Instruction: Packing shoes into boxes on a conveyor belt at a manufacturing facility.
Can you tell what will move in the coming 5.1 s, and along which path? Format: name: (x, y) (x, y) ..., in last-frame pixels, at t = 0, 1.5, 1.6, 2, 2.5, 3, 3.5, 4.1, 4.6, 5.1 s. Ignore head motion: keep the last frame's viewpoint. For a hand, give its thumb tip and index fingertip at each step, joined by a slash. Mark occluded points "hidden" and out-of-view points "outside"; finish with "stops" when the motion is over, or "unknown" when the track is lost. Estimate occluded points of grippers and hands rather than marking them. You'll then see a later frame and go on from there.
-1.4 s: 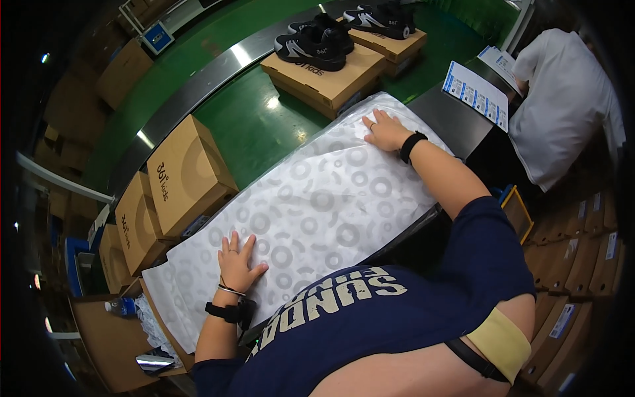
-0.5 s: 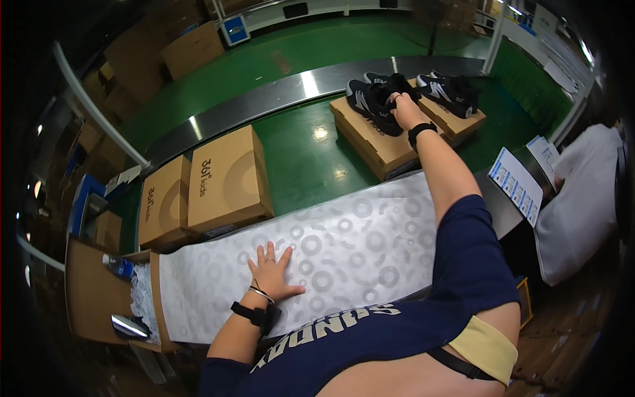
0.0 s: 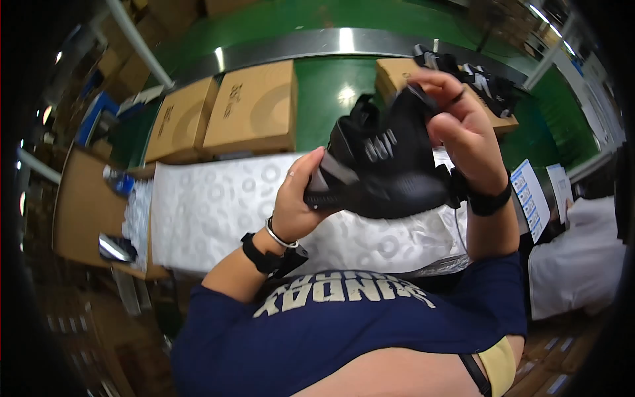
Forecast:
black and silver sneaker: (382, 167) (263, 216) (263, 216) (263, 216) (292, 214) hidden hidden hidden hidden hidden
black and silver sneaker: (437, 63) (437, 63) (437, 63) (437, 63) (437, 63) (437, 63) (437, 63) (437, 63) (421, 76) (414, 138)
white patterned wrapping sheet: (278, 213) (270, 214) (271, 214) (280, 212) (282, 207) (314, 183) (365, 223) (379, 215) (369, 195) (369, 195)
left hand: (339, 201)/(325, 154) (176, 231)/(166, 223) (177, 231)/(163, 223) (179, 235)/(168, 228) (171, 226)/(168, 223) (364, 252)/(373, 241) (314, 224)/(336, 194) (372, 224)/(411, 200) (379, 235)/(421, 206) (380, 229)/(414, 200)
right hand: (415, 124)/(405, 84) (409, 217)/(413, 166) (412, 215)/(413, 163) (405, 184)/(398, 144) (317, 173)/(327, 154) (365, 149)/(362, 133) (444, 222)/(446, 207) (452, 152)/(454, 149) (426, 74)/(432, 68) (437, 112)/(428, 115)

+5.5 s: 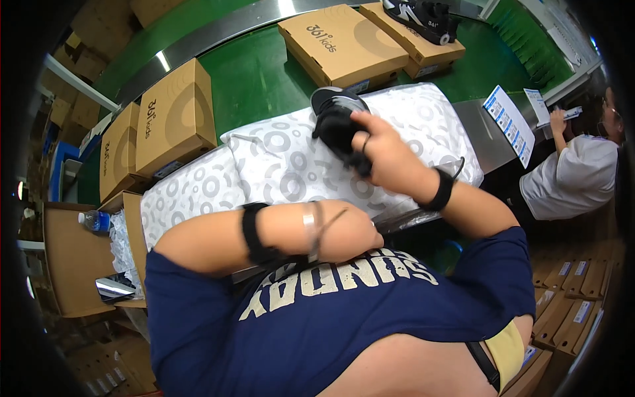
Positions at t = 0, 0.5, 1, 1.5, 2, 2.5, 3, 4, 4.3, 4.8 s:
black and silver sneaker: (340, 126) (338, 166) hidden hidden hidden hidden hidden hidden hidden hidden
brown 361 kids shoebox: (342, 48) (342, 48) (342, 48) (315, 43) (304, 47) (259, 49) stops
white patterned wrapping sheet: (303, 169) (303, 169) (327, 206) (298, 164) (285, 165) (297, 168) (252, 164) (262, 64) stops
left hand: (364, 238)/(371, 230) (285, 196)/(284, 156) (312, 73)/(319, 79) (272, 124)/(281, 99) (265, 171)/(260, 139) (258, 169)/(241, 132) (223, 208)/(193, 172) (164, 132)/(165, 124) (126, 256)/(124, 260) (110, 153)/(112, 147)
right hand: (355, 159)/(354, 145) (430, 146)/(421, 123) (323, 145)/(330, 139) (349, 71)/(342, 43) (403, 24)/(396, 33) (362, 67)/(365, 61) (293, 191)/(287, 157) (297, 134)/(289, 114) (336, 141)/(335, 121) (336, 120)/(339, 101)

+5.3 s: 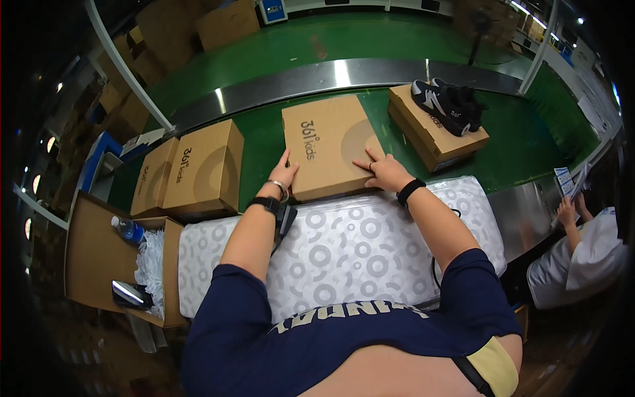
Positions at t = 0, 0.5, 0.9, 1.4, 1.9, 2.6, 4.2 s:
black and silver sneaker: (443, 108) (443, 108) (443, 108) (443, 108) (443, 108) (416, 126) hidden
brown 361 kids shoebox: (331, 146) (316, 154) stops
brown 361 kids shoebox: (437, 133) (442, 135) (448, 135) (425, 146) (408, 152) (413, 167) (413, 167)
white patterned wrapping sheet: (337, 253) (337, 253) (337, 253) (337, 253) (337, 253) (337, 253) (358, 206)
left hand: (312, 155)/(306, 145) (223, 279)/(292, 266) (131, 373)/(154, 386) (132, 385)/outside (528, 325)/(522, 354) (452, 264)/(459, 250) (378, 293)/(387, 253)
right hand: (382, 186)/(370, 160) (467, 154)/(484, 161) (449, 151)/(473, 158) (416, 162)/(444, 170) (409, 160)/(435, 165) (430, 127)/(433, 117) (401, 198)/(391, 182)

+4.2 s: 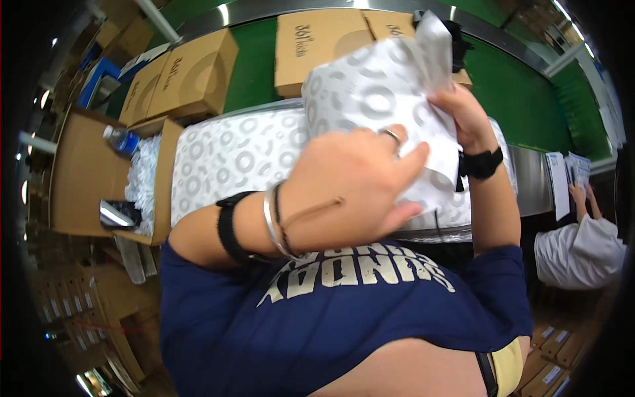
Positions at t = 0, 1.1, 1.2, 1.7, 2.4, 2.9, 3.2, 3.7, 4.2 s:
black and silver sneaker: (454, 45) (452, 116) (452, 118) (406, 161) (409, 172) (409, 172) (409, 172) hidden hidden
white patterned wrapping sheet: (377, 104) (372, 121) (372, 121) (372, 144) (352, 153) (353, 151) (360, 153) (368, 144) (382, 112)
left hand: (406, 200)/(420, 151) (413, 168)/(431, 140) (415, 172)/(431, 147) (388, 176)/(405, 140) (353, 171)/(359, 140) (351, 171)/(357, 140) (364, 164)/(370, 126) (319, 110)/(338, 115) (389, 128)/(383, 118)
right hand: (425, 103)/(413, 86) (479, 101)/(470, 95) (469, 109)/(465, 100) (411, 207)/(410, 199) (489, 195)/(490, 192) (488, 198)/(499, 183) (488, 183)/(497, 163) (477, 185)/(489, 175) (408, 159)/(416, 146)

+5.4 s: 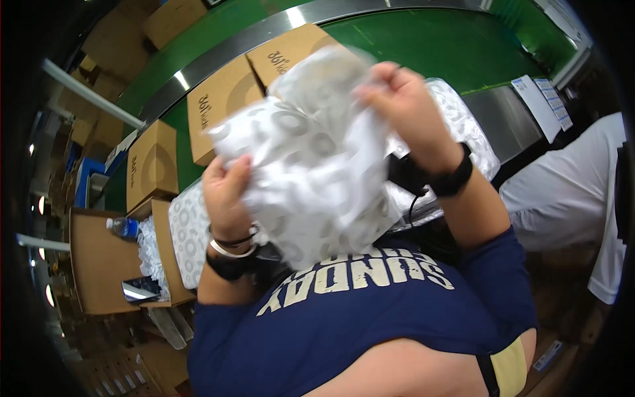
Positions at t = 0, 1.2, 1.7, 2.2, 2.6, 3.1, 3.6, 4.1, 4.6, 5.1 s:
brown 361 kids shoebox: (288, 53) (288, 53) (288, 53) (288, 53) (288, 53) (288, 53) (288, 53) (298, 47) (312, 21) (340, 8)
white patterned wrapping sheet: (293, 174) (285, 128) (293, 106) (334, 165) stops
white patterned wrapping sheet: (342, 149) (397, 131) (400, 131) (424, 149) (419, 145) (420, 146) (417, 144) stops
left hand: (249, 158)/(253, 151) (372, 121)/(356, 75) (366, 175)/(386, 121) (320, 203)/(319, 161) (321, 201)/(318, 161) (322, 201)/(319, 163) (322, 201)/(317, 162) (312, 208)/(294, 176) (321, 209)/(301, 177) (318, 206)/(297, 175)
right hand: (368, 99)/(365, 94) (371, 79)/(368, 29) (413, 110)/(411, 81) (441, 116)/(442, 118) (435, 104)/(433, 100) (447, 97)/(447, 98) (426, 99)/(435, 89) (338, 92)/(329, 70) (339, 59)/(351, 48) (384, 28)/(387, 17)

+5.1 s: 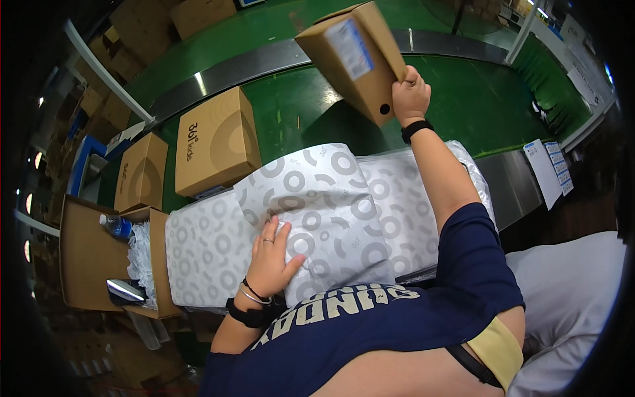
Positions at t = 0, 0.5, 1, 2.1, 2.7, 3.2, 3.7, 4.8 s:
brown 361 kids shoebox: (355, 62) (337, 99) (372, 72) (366, 96) stops
white patterned wrapping sheet: (319, 216) (319, 216) (319, 216) (319, 216) (318, 218) (321, 112) stops
left hand: (301, 258)/(286, 225) (301, 256)/(287, 223) (305, 255)/(289, 224) (309, 250)/(294, 221) (296, 238)/(274, 204) (284, 117)/(274, 95) (256, 145)/(249, 126) (134, 161)/(140, 155)
right hand: (399, 80)/(405, 69) (371, 133)/(360, 102) (409, 91)/(410, 100) (429, 94)/(424, 95) (401, 143)/(413, 134) (362, 121)/(357, 114) (362, 180)/(357, 154) (391, 197)/(389, 170)

